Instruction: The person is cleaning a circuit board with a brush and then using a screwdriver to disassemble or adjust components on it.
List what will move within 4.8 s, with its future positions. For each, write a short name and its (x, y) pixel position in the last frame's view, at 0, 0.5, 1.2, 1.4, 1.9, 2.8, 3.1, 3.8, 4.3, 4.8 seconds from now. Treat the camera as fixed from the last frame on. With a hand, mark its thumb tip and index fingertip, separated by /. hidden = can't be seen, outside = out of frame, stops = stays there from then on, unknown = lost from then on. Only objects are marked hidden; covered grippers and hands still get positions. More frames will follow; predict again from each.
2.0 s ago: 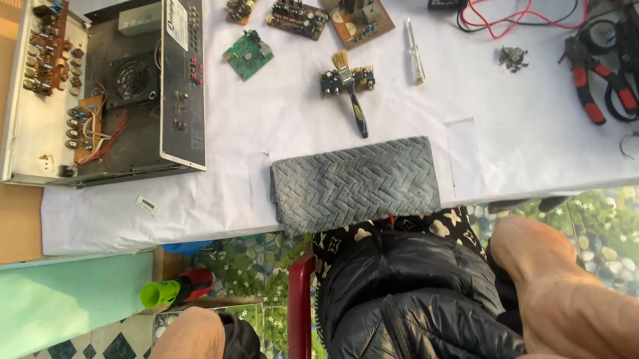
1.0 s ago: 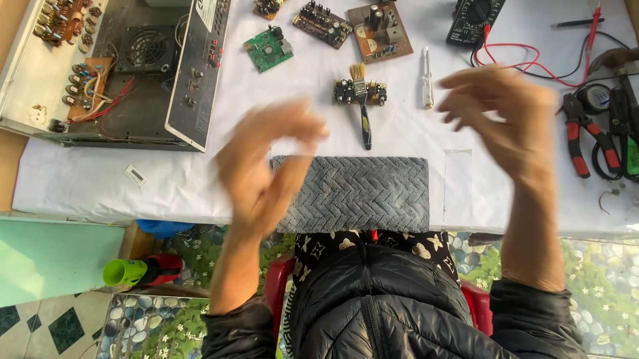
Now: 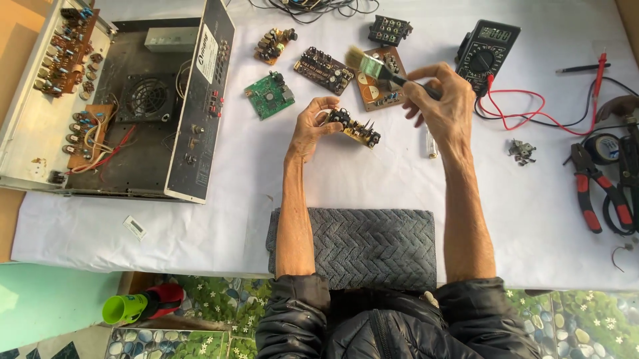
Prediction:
small yellow-brown circuit board with black jacks: (352, 128) (330, 121) (315, 124) (318, 122) (315, 112) (315, 111) (321, 114) (344, 136) (350, 133) (344, 108)
paintbrush with black handle: (393, 77) (356, 74) (349, 81) (355, 83) (366, 86) (360, 77) (360, 78) (347, 102) (357, 98) (368, 83)
left hand: (345, 126)/(336, 102) (313, 111)/(312, 96) (286, 108)/(317, 96) (290, 104)/(318, 91) (288, 101)/(316, 90) (295, 100)/(315, 89) (310, 99)/(322, 91) (342, 121)/(358, 117) (330, 114)/(349, 114) (307, 106)/(328, 95)
right hand: (401, 84)/(404, 76) (372, 80)/(366, 76) (381, 83)/(372, 79) (388, 80)/(381, 80) (395, 75)/(383, 82) (392, 72)/(377, 77) (382, 70)/(372, 79) (347, 105)/(350, 101) (357, 101)/(362, 94) (368, 86)/(373, 82)

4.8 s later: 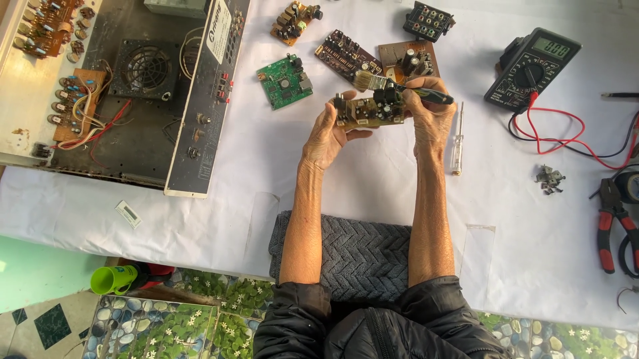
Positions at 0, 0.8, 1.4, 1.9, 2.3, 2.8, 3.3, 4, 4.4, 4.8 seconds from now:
small yellow-brown circuit board with black jacks: (368, 110) (337, 99) (328, 105) (332, 104) (335, 104) (346, 101) (350, 102) (354, 101) (354, 103) (345, 103)
paintbrush with black handle: (403, 89) (371, 101) (388, 95) (385, 98) (409, 87) (407, 91) (404, 91) (417, 87) (412, 89) (407, 90)
left hand: (329, 104)/(353, 92) (314, 99)/(328, 79) (303, 98)/(330, 87) (309, 97)/(336, 92) (315, 97)/(343, 99) (337, 101)/(342, 80) (342, 102)/(346, 78) (344, 104)/(350, 78) (340, 103)/(347, 79) (324, 98)/(343, 85)
right hand: (400, 90)/(407, 85) (369, 98)/(373, 94) (417, 81)/(396, 90) (408, 81)/(390, 95) (446, 82)/(417, 88) (445, 85)/(417, 92) (430, 83)/(407, 94) (451, 80)/(421, 86) stops

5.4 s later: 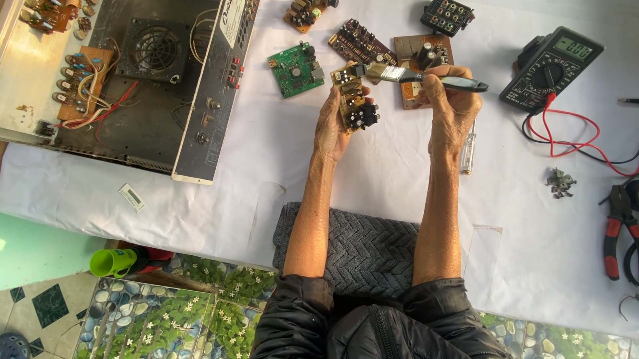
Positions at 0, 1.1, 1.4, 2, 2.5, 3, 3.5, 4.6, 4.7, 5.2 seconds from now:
paintbrush with black handle: (422, 78) (415, 83) (416, 82) (413, 82) (406, 84) (403, 86) (403, 86) (407, 88) (409, 87) (400, 90)
left hand: (334, 88)/(354, 80) (335, 86)/(359, 81) (333, 86)/(358, 78) (329, 85)/(354, 78) (328, 87)/(351, 79) (328, 88)/(350, 80) (327, 88)/(350, 81) (328, 86)/(351, 81) (328, 87)/(349, 79) (332, 87)/(344, 69)
right hand: (431, 74)/(432, 77) (443, 72)/(433, 81) (438, 71)/(432, 82) (421, 76)/(419, 83) (414, 77)/(412, 86) (414, 79)/(410, 86) (412, 79)/(409, 87) (418, 77)/(413, 89) (420, 77)/(416, 89) (404, 80)/(405, 90)

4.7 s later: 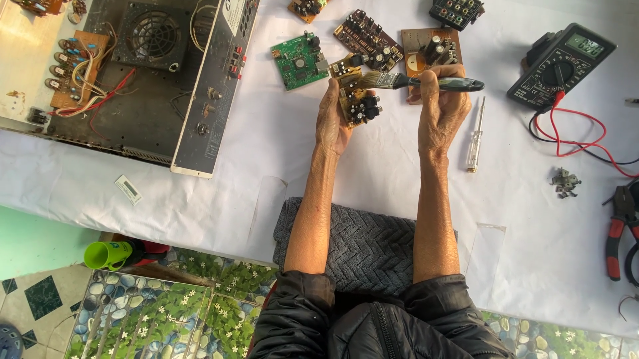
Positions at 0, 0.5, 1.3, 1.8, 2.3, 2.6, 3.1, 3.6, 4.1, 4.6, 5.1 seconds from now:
small yellow-brown circuit board with black jacks: (354, 91) (356, 89) (355, 89) (351, 88) (346, 87) (351, 86) (340, 87) stops
paintbrush with black handle: (417, 82) (408, 85) (406, 87) (403, 88) (416, 89) (420, 88) (404, 99) (402, 98) (423, 91) stops
left hand: (332, 80)/(354, 73) (337, 80)/(348, 62) (336, 83)/(351, 68) (333, 83)/(345, 65) (327, 81)/(339, 64) (334, 84)/(346, 65) (320, 83)/(339, 70) (319, 82)/(337, 70) stops
right hand: (429, 72)/(425, 84) (413, 75)/(413, 85) (413, 75)/(410, 88) (412, 74)/(410, 88) (431, 76)/(421, 86) (438, 74)/(425, 84) (417, 80)/(404, 97) (415, 80)/(402, 96) (441, 74)/(425, 89) (446, 73)/(428, 88) (448, 71)/(431, 83)

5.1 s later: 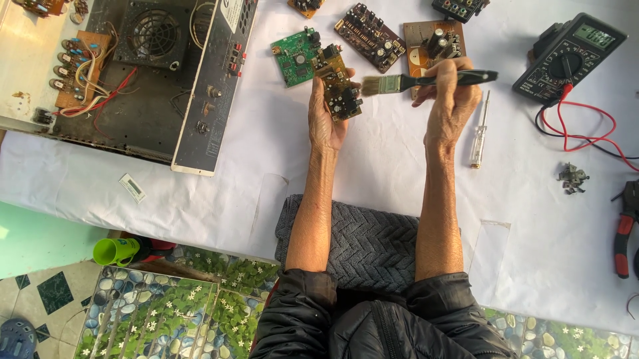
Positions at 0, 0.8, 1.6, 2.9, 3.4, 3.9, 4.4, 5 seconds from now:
small yellow-brown circuit board with black jacks: (336, 83) (337, 83) (342, 80) (351, 79) (350, 78) (338, 76) (338, 79) (336, 83)
paintbrush with black handle: (426, 81) (430, 81) (426, 81) (403, 80) (401, 90) (423, 86) stops
left hand: (317, 79)/(333, 63) (318, 79)/(334, 67) (323, 76)/(337, 59) (343, 78)/(342, 57) (341, 78)/(337, 56) (326, 79)/(331, 63) (317, 79)/(335, 63) (315, 79)/(337, 62)
right hand: (449, 63)/(432, 76) (453, 63)/(434, 78) (447, 63)/(429, 79) (410, 64)/(408, 80) (419, 67)/(405, 86) (441, 64)/(424, 82) (456, 62)/(433, 82) (452, 63)/(433, 79)

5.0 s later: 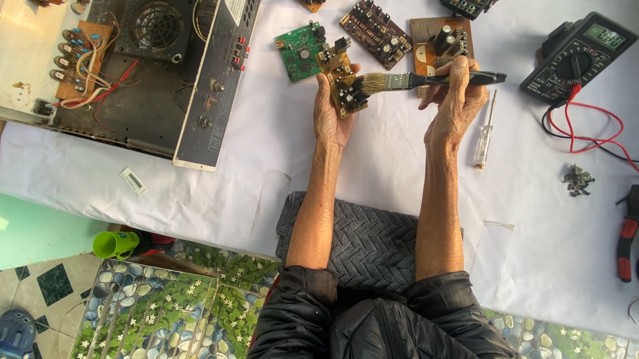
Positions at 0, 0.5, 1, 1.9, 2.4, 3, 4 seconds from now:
small yellow-brown circuit board with black jacks: (341, 79) (338, 77) (355, 70) (349, 75) (343, 77) (348, 81) (352, 78)
paintbrush with black handle: (432, 80) (438, 80) (445, 80) (449, 79) (448, 81) stops
left hand: (320, 75)/(343, 58) (321, 73)/(328, 54) (350, 75)/(338, 43) (329, 70)/(342, 54) (322, 74)/(339, 57) (332, 73)/(345, 60) (352, 77)/(347, 60)
right hand: (461, 61)/(440, 77) (469, 65)/(452, 79) (477, 65)/(457, 78) (478, 64)/(458, 79) (480, 66)/(459, 80) (474, 63)/(454, 79) (478, 64)/(454, 73)

